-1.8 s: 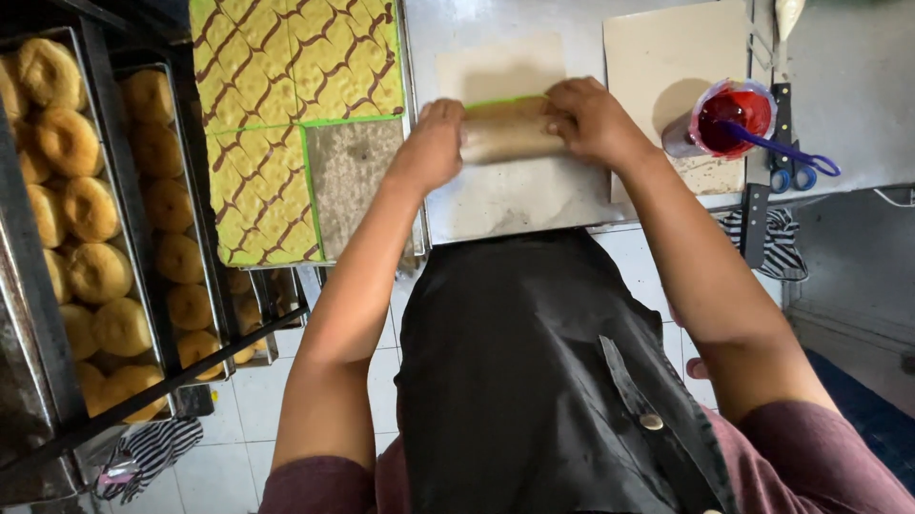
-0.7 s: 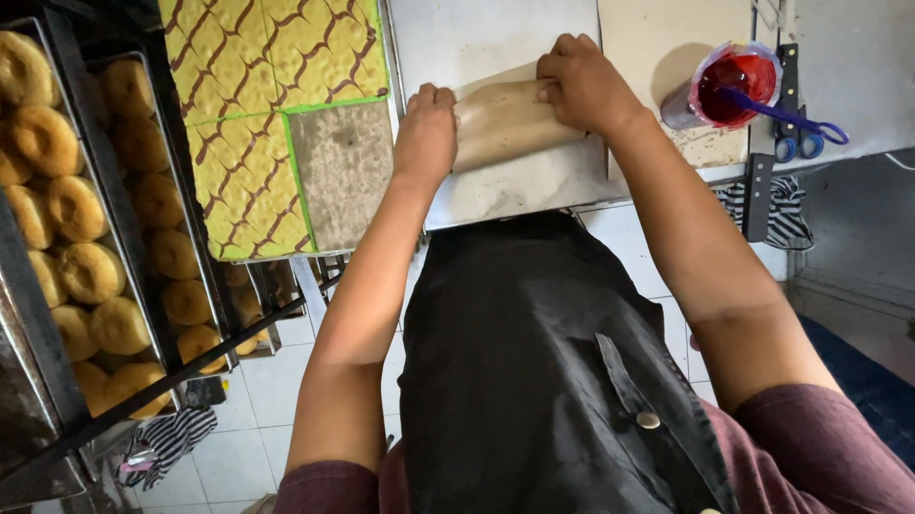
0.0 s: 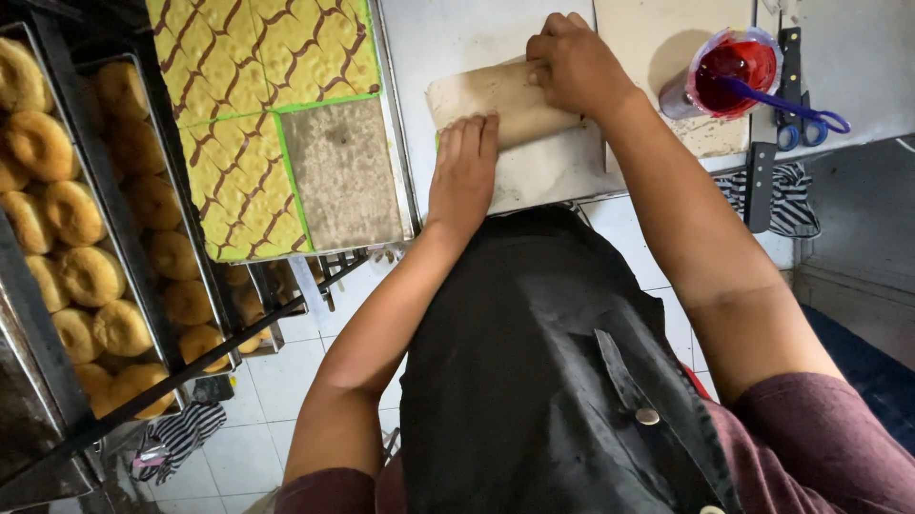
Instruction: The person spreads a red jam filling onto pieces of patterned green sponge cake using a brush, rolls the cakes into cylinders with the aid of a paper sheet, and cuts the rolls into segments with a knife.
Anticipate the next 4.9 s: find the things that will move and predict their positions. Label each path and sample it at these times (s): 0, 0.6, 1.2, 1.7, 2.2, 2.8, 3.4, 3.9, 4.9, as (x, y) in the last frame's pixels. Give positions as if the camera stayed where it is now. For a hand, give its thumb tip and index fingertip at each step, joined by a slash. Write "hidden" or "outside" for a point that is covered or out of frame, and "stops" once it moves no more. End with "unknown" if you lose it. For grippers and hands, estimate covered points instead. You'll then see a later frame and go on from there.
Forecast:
brown paper sheet: (497, 100) (494, 87) (493, 89) (501, 103) (504, 109) (504, 95) (503, 103) (503, 121) (496, 153)
patterned sponge cake roll: (512, 114) (504, 120) (500, 122) (500, 133) (503, 135) (510, 131) (506, 141) (504, 148) (515, 125)
left hand: (485, 155)/(493, 114) (484, 131)/(487, 95) (481, 139)/(475, 116) (487, 158)/(464, 118) (487, 159)/(462, 122) (512, 154)/(504, 116) (496, 154)/(490, 120) (493, 172)/(467, 135) (440, 171)/(427, 142)
right hand: (536, 71)/(529, 63) (510, 140)/(499, 94) (488, 145)/(493, 108) (525, 142)/(522, 111) (532, 152)/(531, 107) (538, 140)/(520, 106) (500, 161)/(501, 117) (531, 163)/(529, 113) (544, 177)/(547, 177)

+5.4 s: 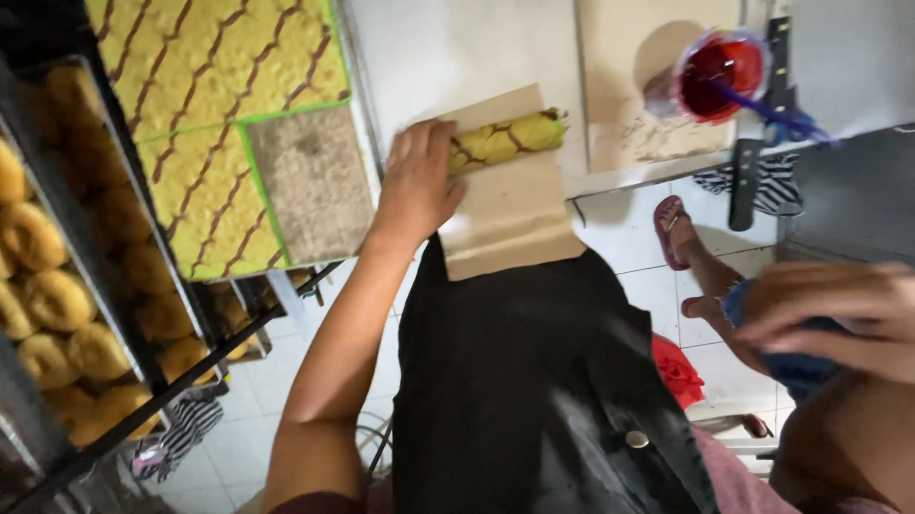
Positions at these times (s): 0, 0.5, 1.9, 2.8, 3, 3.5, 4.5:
brown paper sheet: (503, 203) (520, 191) (510, 195) stops
long cake knife: hidden hidden hidden (580, 193) (570, 171) (573, 167) (575, 199)
left hand: (462, 180)/(458, 128) (527, 234)/(533, 203) (544, 126)/(543, 108) (559, 129)/(550, 123) stops
right hand: (744, 327)/(711, 316) outside (698, 305)/(697, 290) (596, 241)/(589, 240) (585, 225)/(583, 223) (588, 222)/(583, 216) (584, 232)/(579, 234)

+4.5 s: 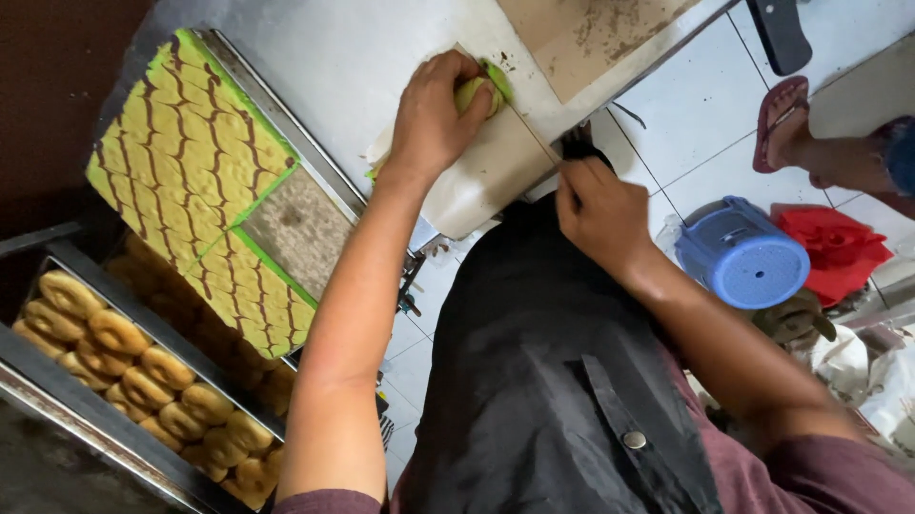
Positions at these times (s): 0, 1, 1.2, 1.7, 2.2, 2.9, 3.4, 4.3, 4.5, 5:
brown paper sheet: (483, 168) (480, 163) (477, 165) (477, 118) (367, 130) (368, 115) stops
patterned sponge cake roll: (443, 123) (449, 132) (450, 130) (417, 153) (415, 156) (426, 143) stops
long cake knife: (540, 143) hidden hidden (375, 21) (452, 55) (559, 103) (513, 131) (517, 144) (502, 125) (517, 143)
left hand: (484, 89)/(477, 83) (425, 83)/(426, 72) (430, 81)/(435, 78) (382, 146)/(391, 149) (499, 206)/(496, 218) (488, 126)/(457, 64) (472, 102)/(460, 92) (472, 102)/(464, 97) stops
right hand: (567, 173)/(562, 178) (564, 177)/(575, 154) (558, 184)/(570, 173) outside (268, 101)/(273, 85) (593, 179)/(596, 161) (558, 183)/(547, 169) (555, 191)/(546, 172) (541, 173)/(529, 164) (545, 177)/(535, 162)

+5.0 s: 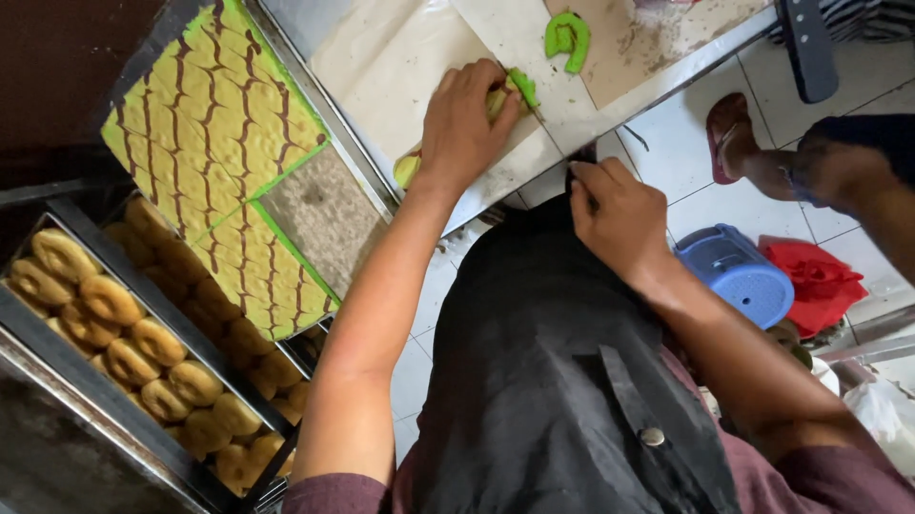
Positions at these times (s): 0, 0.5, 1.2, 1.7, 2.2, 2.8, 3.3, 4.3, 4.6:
long cake knife: (550, 140) (574, 99) (498, 28) (498, 28) (498, 28) (550, 44) (550, 122) (490, 170) (492, 172)
small green cake trimming: (523, 89) (545, 22) (543, 11) stops
left hand: (515, 90)/(504, 91) (516, 98)/(502, 92) (449, 174)/(419, 115) (444, 179)/(419, 125) (421, 194)/(406, 134) (425, 183)/(392, 125) (457, 135)/(448, 119) (460, 140)/(445, 128) (459, 141)/(445, 129)
right hand: (575, 175)/(567, 160) (598, 151)/(596, 138) (537, 113)/(520, 63) (530, 141)/(487, 82) (523, 129)/(481, 81) (596, 95)/(594, 63) (581, 174)/(580, 185) (530, 233)/(528, 232) (532, 238)/(530, 234)

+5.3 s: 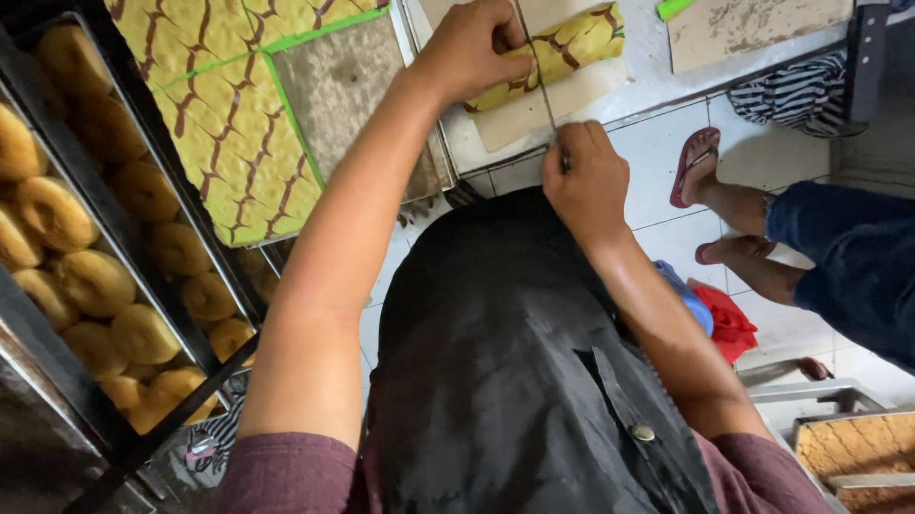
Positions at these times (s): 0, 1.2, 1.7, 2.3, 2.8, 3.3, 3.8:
patterned sponge cake roll: (543, 59) (495, 80) (501, 82) (381, 160) (413, 176) (384, 186) (381, 187)
patterned cake roll segment: hidden (575, 45) (562, 54) (562, 27) (495, 53) (368, 123) (353, 141)
long cake knife: (543, 86) outside outside stops
left hand: (528, 63)/(516, 57) (525, 86)/(514, 28) (505, 93)/(499, 42) (403, 178)/(386, 122) (422, 208)/(400, 131) (407, 197)/(326, 138) (401, 194)/(309, 146)
right hand: (560, 147)/(563, 154) (682, 50)/(684, 49) (576, 83)/(547, 5) (579, 58)/(559, 17) (513, 82)/(508, 45) (398, 150)/(375, 98) (384, 152)/(352, 109)

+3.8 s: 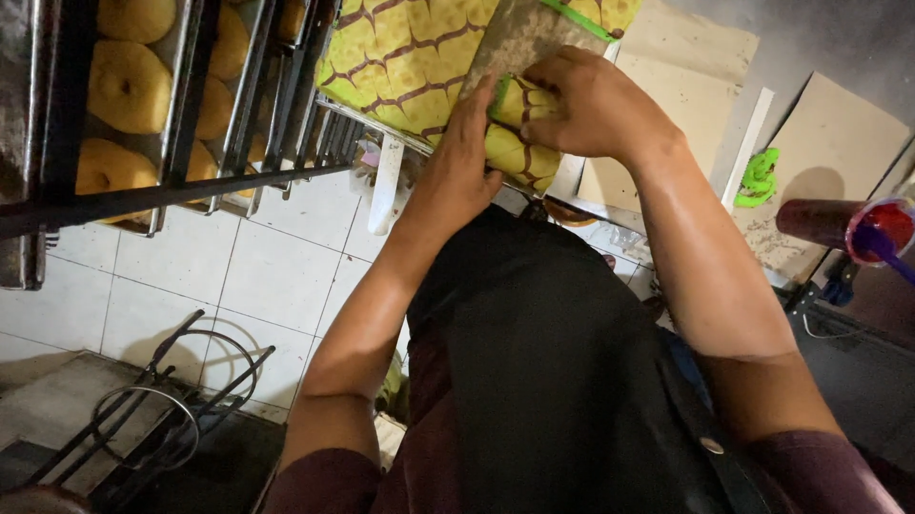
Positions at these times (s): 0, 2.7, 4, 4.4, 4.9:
brown paper sheet: (679, 93) (679, 93) (679, 93) (679, 93) (717, 87)
patterned cake roll segment: (526, 104) (549, 114) stops
flat green sponge cake piece: (600, 13) hidden (675, 145) (679, 152) (685, 147)
left hand: (503, 172)/(491, 76) outside (660, 139)/(614, 104) (659, 133)/(635, 103) (597, 192)/(606, 120)

